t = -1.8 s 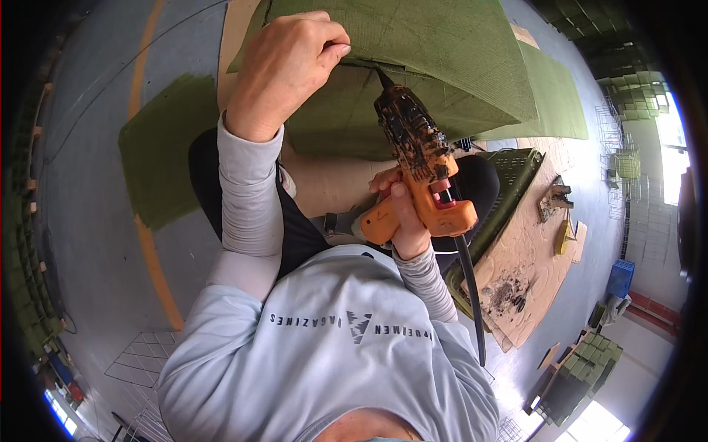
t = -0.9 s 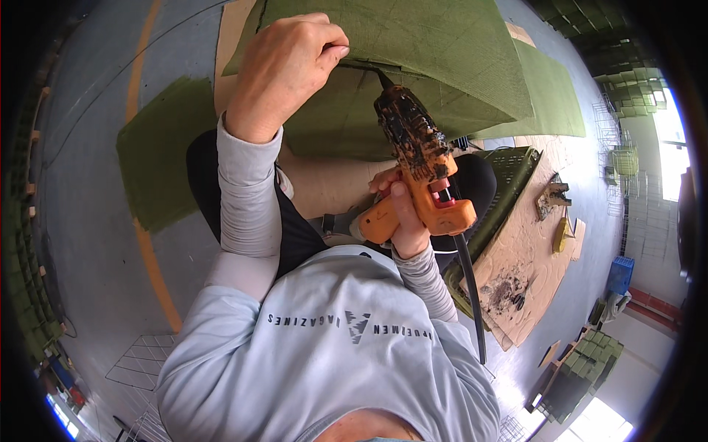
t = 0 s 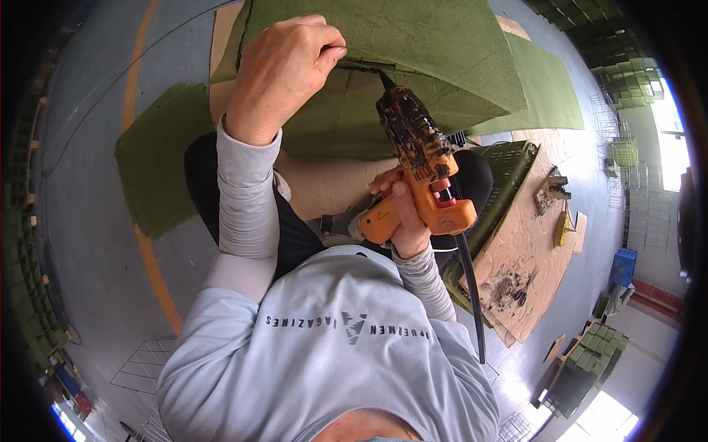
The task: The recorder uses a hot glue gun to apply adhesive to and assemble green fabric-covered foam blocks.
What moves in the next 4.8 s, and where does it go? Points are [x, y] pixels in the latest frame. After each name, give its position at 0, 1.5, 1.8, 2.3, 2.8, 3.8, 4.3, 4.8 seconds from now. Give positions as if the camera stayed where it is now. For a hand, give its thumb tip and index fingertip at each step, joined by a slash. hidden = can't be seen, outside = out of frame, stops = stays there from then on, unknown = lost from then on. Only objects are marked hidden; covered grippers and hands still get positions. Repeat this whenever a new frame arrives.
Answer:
orange hot glue gun: [423, 167] [437, 169] [439, 169] [442, 168] [454, 172] [445, 170] [463, 172] [472, 174]
green mesh-covered box frame: [376, 62] [386, 62] [390, 62] [394, 63] [397, 63] [397, 63] [400, 62] [405, 63]
left hand: [339, 48]/[334, 42] [395, 44]/[382, 42] [393, 44]/[383, 42] [400, 46]/[392, 44] [405, 46]/[395, 44] [414, 51]/[406, 47] [426, 54]/[420, 49] [432, 57]/[428, 51]
right hand: [393, 184]/[388, 177] [408, 184]/[404, 176] [407, 185]/[404, 175] [410, 182]/[408, 171] [426, 185]/[418, 175] [411, 186]/[413, 169] [437, 184]/[429, 176] [447, 186]/[439, 175]

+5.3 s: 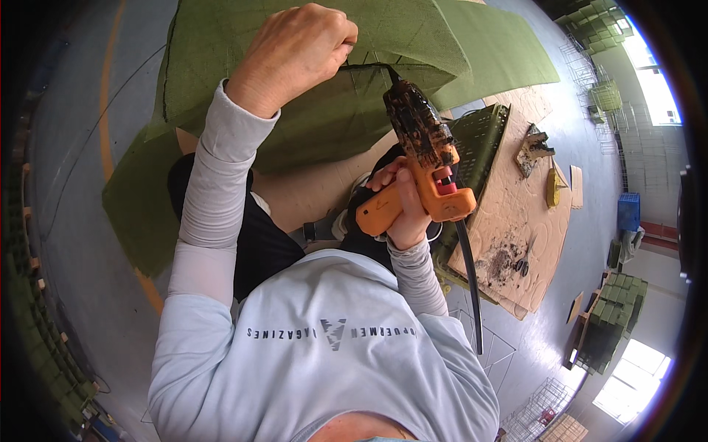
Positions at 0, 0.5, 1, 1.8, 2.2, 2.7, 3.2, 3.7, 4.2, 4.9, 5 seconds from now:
orange hot glue gun: [428, 154] [434, 154] [442, 153] [455, 151] [467, 149] [488, 145] [509, 140] [511, 141] [510, 142] [515, 136] [514, 136]
green mesh-covered box frame: [317, 61] [321, 61] [323, 60] [326, 59] [324, 61] [310, 67] [288, 106] [282, 111] stops
left hand: [349, 44]/[344, 39] [357, 43]/[351, 40] [360, 42]/[355, 40] [370, 40]/[364, 37] [380, 40]/[373, 37] [407, 41]/[393, 45] [421, 25]/[404, 33] [426, 25]/[411, 30] [423, 24]/[409, 30] stops
right hand: [401, 171]/[393, 163] [406, 170]/[398, 163] [415, 168]/[407, 161] [429, 164]/[421, 154] [445, 162]/[441, 150] [469, 156]/[460, 149] [492, 147]/[485, 144] [494, 147]/[486, 147] [494, 147]/[485, 148] [497, 142]/[492, 134] [497, 143]/[491, 134]

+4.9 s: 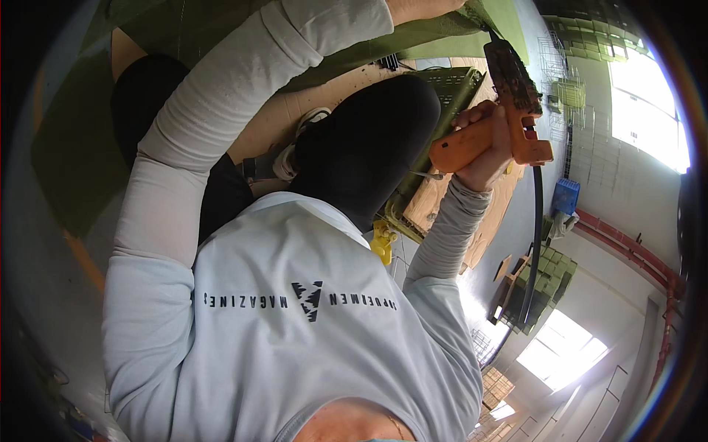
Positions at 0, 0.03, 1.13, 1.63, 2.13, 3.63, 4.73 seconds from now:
orange hot glue gun: [515, 109] [515, 110] [499, 111] [494, 109] [496, 109] [477, 106] [457, 100]
green mesh-covered box frame: [260, 20] [259, 20] [265, 17] [265, 14] [274, 12] [291, 11] [325, 15]
right hand: [497, 110]/[491, 99] [496, 110]/[491, 99] [480, 116]/[468, 110] [471, 113]/[463, 106] [476, 113]/[460, 105] [454, 109]/[439, 102] [433, 107]/[418, 101]

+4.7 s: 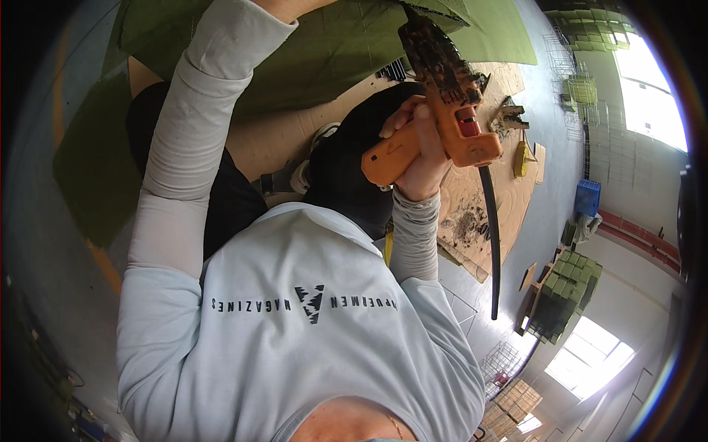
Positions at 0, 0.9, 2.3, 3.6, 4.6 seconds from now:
orange hot glue gun: [446, 97] [413, 96] [342, 93] [334, 88] [274, 90]
green mesh-covered box frame: [310, 33] [297, 31] [281, 21] [278, 12] [284, 8]
left hand: outside outside outside outside [164, 1]/outside
right hand: [422, 107]/[409, 104] [379, 109]/[371, 101] [310, 117]/[311, 109] [311, 115]/[304, 106] [261, 126]/[265, 114]

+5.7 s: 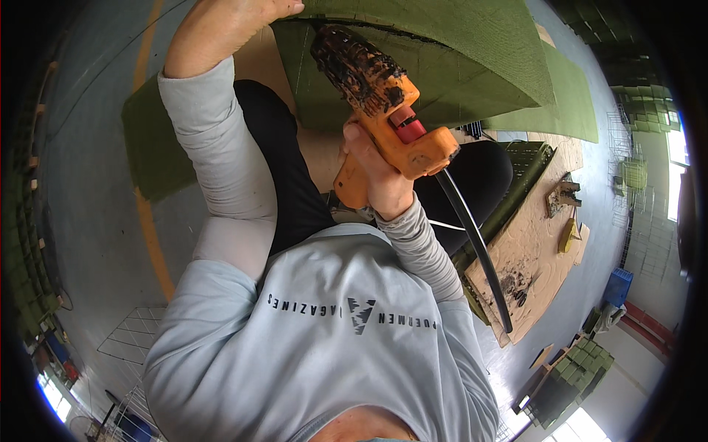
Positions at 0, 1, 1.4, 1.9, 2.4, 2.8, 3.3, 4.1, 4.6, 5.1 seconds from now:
orange hot glue gun: [374, 105] [363, 99] [497, 188] [561, 245] [546, 211] [558, 217] stops
green mesh-covered box frame: [404, 42] [408, 40] [419, 27] [419, 27] [419, 27] [419, 27] [418, 17] [421, 19] stops
left hand: [299, 2]/outside [298, 3]/outside [272, 9]/outside [314, 96]/[304, 99] [380, 109]/[379, 113] [484, 87]/[479, 95] [512, 94]/[509, 105] [505, 98]/[502, 104] [504, 98]/[500, 104] [498, 96]/[496, 103]
right hand: [344, 133]/[346, 118] [332, 133]/[335, 123] [469, 214]/[467, 184] [565, 245]/[559, 237] [545, 215]/[534, 221] [557, 123]/[529, 122] [537, 108]/[530, 113] [533, 113]/[520, 112] stops

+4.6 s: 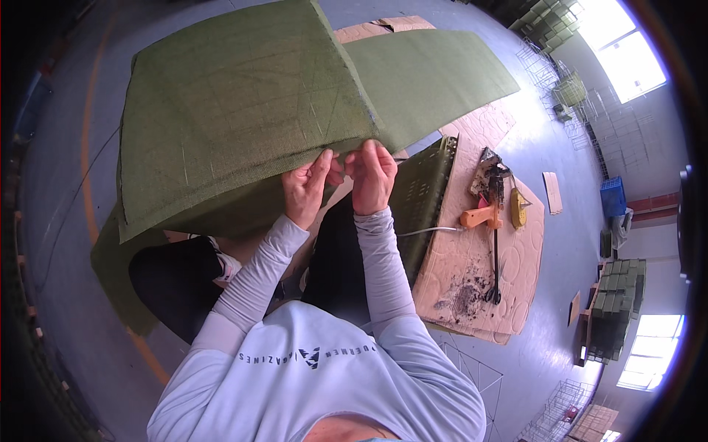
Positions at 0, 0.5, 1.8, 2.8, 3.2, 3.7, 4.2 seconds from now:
left hand: [328, 152]/[336, 155] [316, 159]/[327, 160] [267, 165]/[281, 172] [270, 166]/[283, 169] [246, 169]/[263, 176] [233, 176]/[250, 183] [233, 174]/[247, 179]
right hand: [372, 140]/[360, 147] [365, 143]/[353, 148] [293, 156]/[288, 172] [315, 150]/[311, 163] [266, 163]/[260, 175] [263, 163]/[259, 177] [251, 166]/[247, 177]

